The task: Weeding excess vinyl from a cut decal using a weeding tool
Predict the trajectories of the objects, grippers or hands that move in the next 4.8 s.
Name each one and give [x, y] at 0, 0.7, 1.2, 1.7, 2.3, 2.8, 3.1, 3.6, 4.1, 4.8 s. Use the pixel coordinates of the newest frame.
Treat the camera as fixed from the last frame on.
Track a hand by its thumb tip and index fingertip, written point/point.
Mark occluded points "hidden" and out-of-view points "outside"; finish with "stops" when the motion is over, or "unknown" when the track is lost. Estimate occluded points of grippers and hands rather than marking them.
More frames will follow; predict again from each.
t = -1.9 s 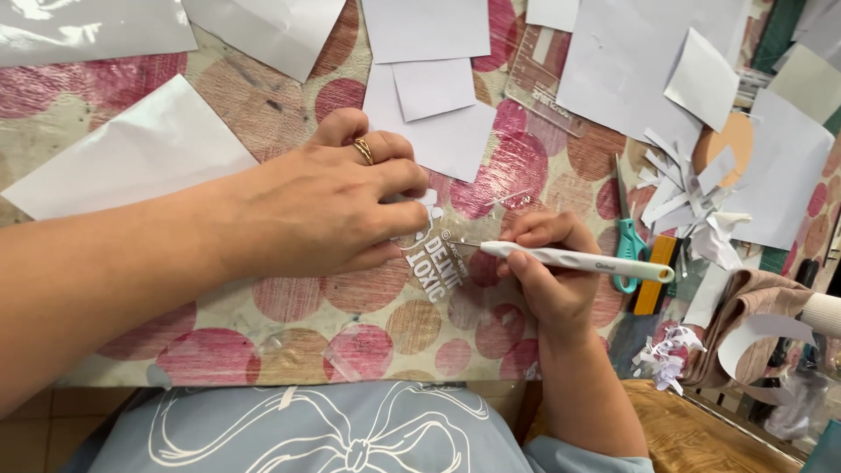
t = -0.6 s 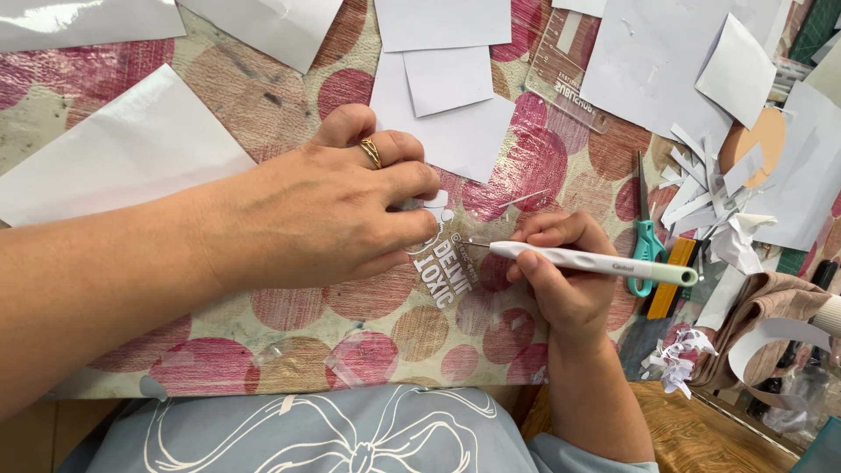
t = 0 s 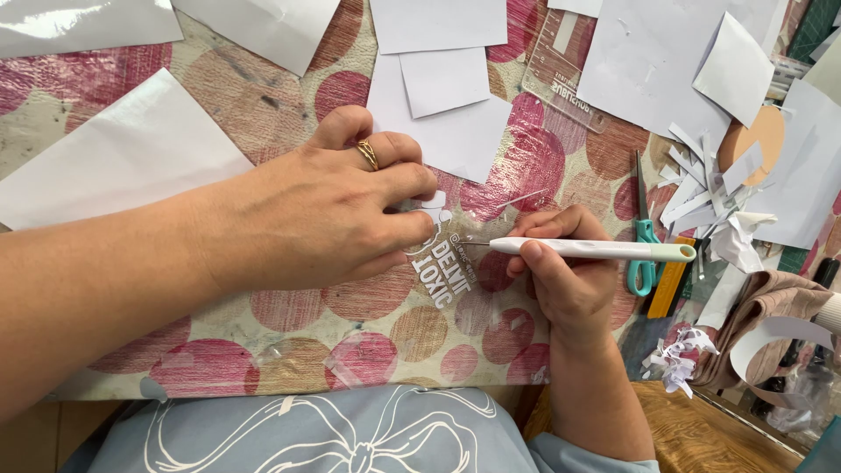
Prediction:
white weeding tool: [582, 248] [580, 235] [583, 240] [583, 237] [583, 236] [592, 244] [594, 244] [597, 243] stops
clear sheet with white vinyl decal: [442, 255] [442, 255] [445, 255] [444, 255] [446, 257] [464, 257] [459, 258] [458, 258] [467, 255] [467, 255]
left hand: [405, 243]/[403, 227] [403, 241]/[399, 226] [409, 239]/[408, 219] [411, 240]/[406, 218] [403, 254]/[414, 237] [449, 232]/[441, 241] [429, 248]/[446, 242] [436, 245]/[447, 236] [443, 232]/[449, 236] [446, 240]/[457, 243]

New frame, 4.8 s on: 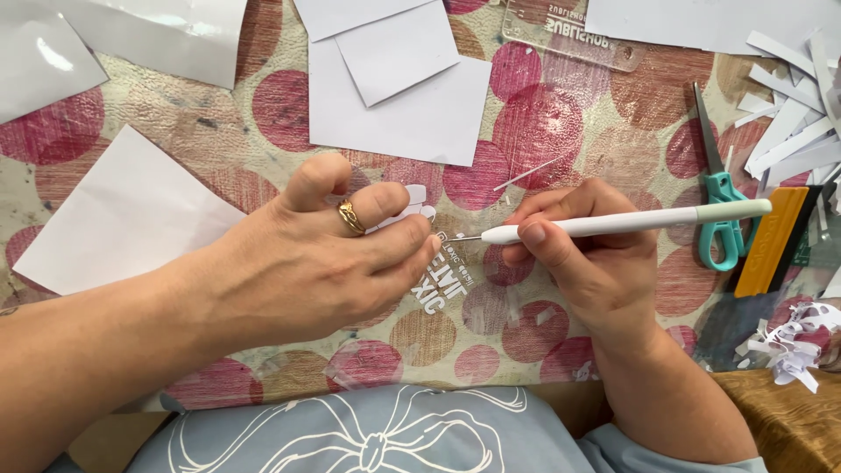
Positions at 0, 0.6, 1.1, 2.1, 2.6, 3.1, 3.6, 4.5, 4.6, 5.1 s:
white weeding tool: [614, 223] [612, 224] [611, 225] [653, 222] [587, 310] [493, 293] [492, 295] [503, 298] [527, 300] [544, 301]
clear sheet with white vinyl decal: [439, 256] [437, 254] [438, 254] [438, 254] [435, 258] [432, 263] [428, 263] [420, 263] stops
left hand: [411, 243]/[426, 244] [416, 253]/[424, 242] [418, 254]/[423, 237] [403, 258]/[424, 237] [392, 257]/[419, 246] [396, 268]/[418, 247] [391, 263]/[404, 240] [359, 253]/[347, 269] [357, 252]/[346, 266] [352, 253]/[342, 274]
right hand: [525, 223]/[545, 241] [522, 223]/[540, 240] [521, 226]/[537, 238] [576, 223]/[585, 221] [520, 258]/[522, 237] [456, 244]/[460, 231] [457, 245]/[461, 236] [460, 241]/[469, 234] [479, 234]/[487, 230] [494, 231]/[503, 229]

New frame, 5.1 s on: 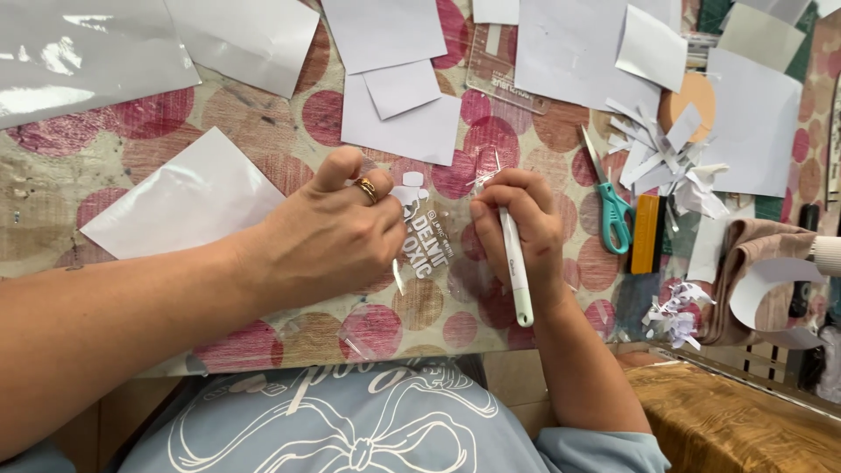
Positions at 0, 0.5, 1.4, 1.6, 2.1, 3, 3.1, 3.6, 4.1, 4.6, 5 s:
white weeding tool: [513, 250] [505, 255] outside outside [757, 472] [574, 296] [569, 276] [547, 264] [548, 253] [547, 247] [546, 241]
clear sheet with white vinyl decal: [424, 229] [423, 229] [424, 252] [424, 251] [424, 251] [426, 243] stops
left hand: [375, 217]/[362, 240] [378, 219]/[357, 237] [381, 215]/[377, 232] [375, 202]/[372, 226] [390, 252]/[367, 250] [392, 302]/[403, 287] [386, 303]/[429, 294] [379, 303]/[422, 299] stops
right hand: [474, 203]/[480, 202] [466, 211]/[472, 203] [696, 424]/[705, 426] [697, 420]/[699, 415] [736, 426]/[744, 419] [492, 282]/[498, 267] [481, 268]/[485, 266] [468, 253]/[476, 260] [467, 247]/[475, 258] stops

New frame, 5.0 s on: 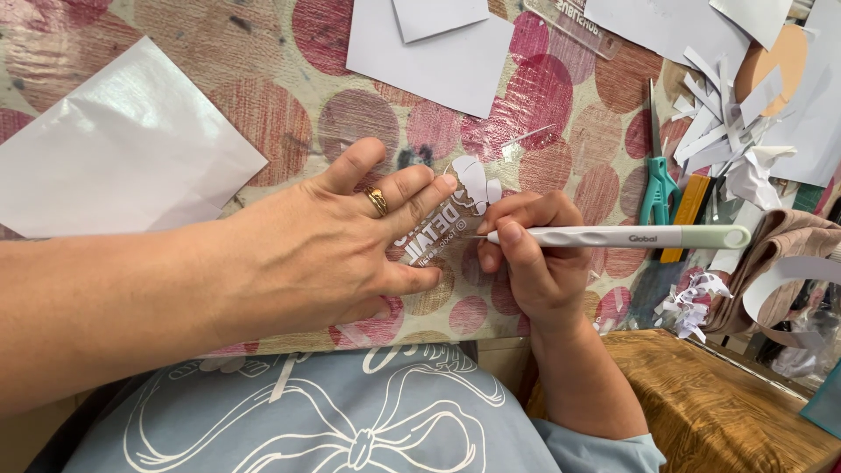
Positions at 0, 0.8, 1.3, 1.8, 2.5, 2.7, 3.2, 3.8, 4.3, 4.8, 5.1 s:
white weeding tool: [607, 236] [604, 238] [612, 226] [631, 222] [647, 238] [644, 242] [648, 210] [674, 227] [667, 305] [646, 300] [625, 345]
clear sheet with white vinyl decal: [445, 215] [443, 215] [444, 215] [453, 205] [473, 193] [473, 193] [490, 198] [484, 192] [479, 199] [475, 198] [471, 196]
left hand: [384, 284]/[431, 280] [385, 291]/[428, 281] [376, 288]/[437, 280] [378, 310]/[453, 278] [319, 292]/[441, 274] [353, 261]/[433, 257] [390, 290]/[431, 263] [387, 245]/[420, 206] [402, 263]/[407, 255] [419, 254]/[419, 262] [458, 315]/[442, 308]
right hand: [505, 223]/[511, 237] [502, 223]/[505, 236] [513, 224]/[522, 237] [543, 218]/[546, 230] [557, 221]/[561, 234] [556, 223]/[562, 234] [606, 194]/[604, 210] [643, 204]/[633, 221] [613, 277]/[598, 283] [583, 277]/[571, 280] [535, 315]/[531, 307]

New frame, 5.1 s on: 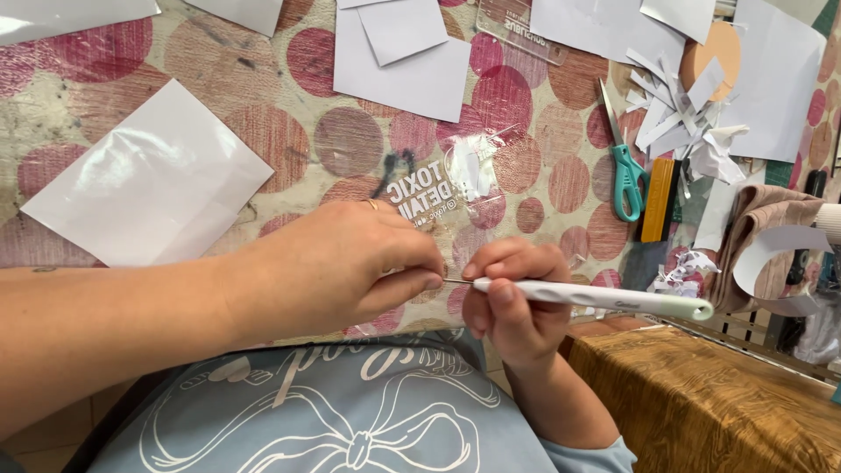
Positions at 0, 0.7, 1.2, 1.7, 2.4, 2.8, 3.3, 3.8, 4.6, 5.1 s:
white weeding tool: [585, 294] [557, 219] [555, 216] [554, 206] [553, 209] [553, 209] [552, 209] [556, 201] [555, 221] [564, 211]
left hand: [440, 287]/[428, 286] [409, 284]/[401, 285] [406, 279]/[398, 279] [407, 281]/[399, 281] [407, 281]/[398, 280] [407, 282]/[398, 280] [404, 280]/[397, 280] [400, 287]/[403, 283] [382, 290]/[381, 290] [379, 287]/[380, 287]
right hand: [506, 279]/[503, 275] [468, 207]/[476, 215] [467, 205]/[477, 213] [470, 202]/[483, 211] [467, 202]/[481, 212] [467, 204]/[479, 212] [464, 205]/[475, 213] [471, 204]/[485, 217] [464, 216]/[474, 226] [476, 223]/[489, 234]

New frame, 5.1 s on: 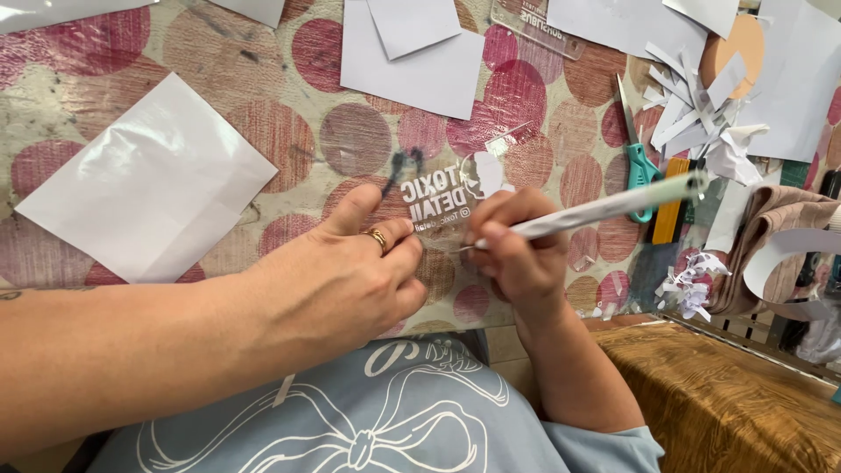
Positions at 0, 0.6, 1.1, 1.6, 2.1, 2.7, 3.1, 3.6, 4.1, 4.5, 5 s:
white weeding tool: [581, 215] [623, 259] [603, 291] [570, 228] [565, 226] [566, 222] [569, 214] [573, 223] [591, 253] [560, 238] [558, 236]
left hand: [387, 289]/[388, 288] [390, 276]/[391, 288] [382, 287]/[399, 286] [388, 287]/[392, 290] [392, 286]/[393, 287] [392, 284]/[392, 287] [391, 285]/[395, 286] [431, 274]/[413, 256] [388, 279]/[400, 282] [378, 284]/[393, 281] [378, 285]/[393, 276]
right hand: [488, 226]/[501, 237] [552, 250]/[547, 257] [506, 271]/[503, 270] [476, 210]/[485, 218] [472, 209]/[481, 217] [472, 206]/[482, 216] [478, 204]/[490, 213] [495, 226]/[500, 233] [500, 231]/[504, 235] [469, 218]/[476, 225] [465, 216]/[474, 224]

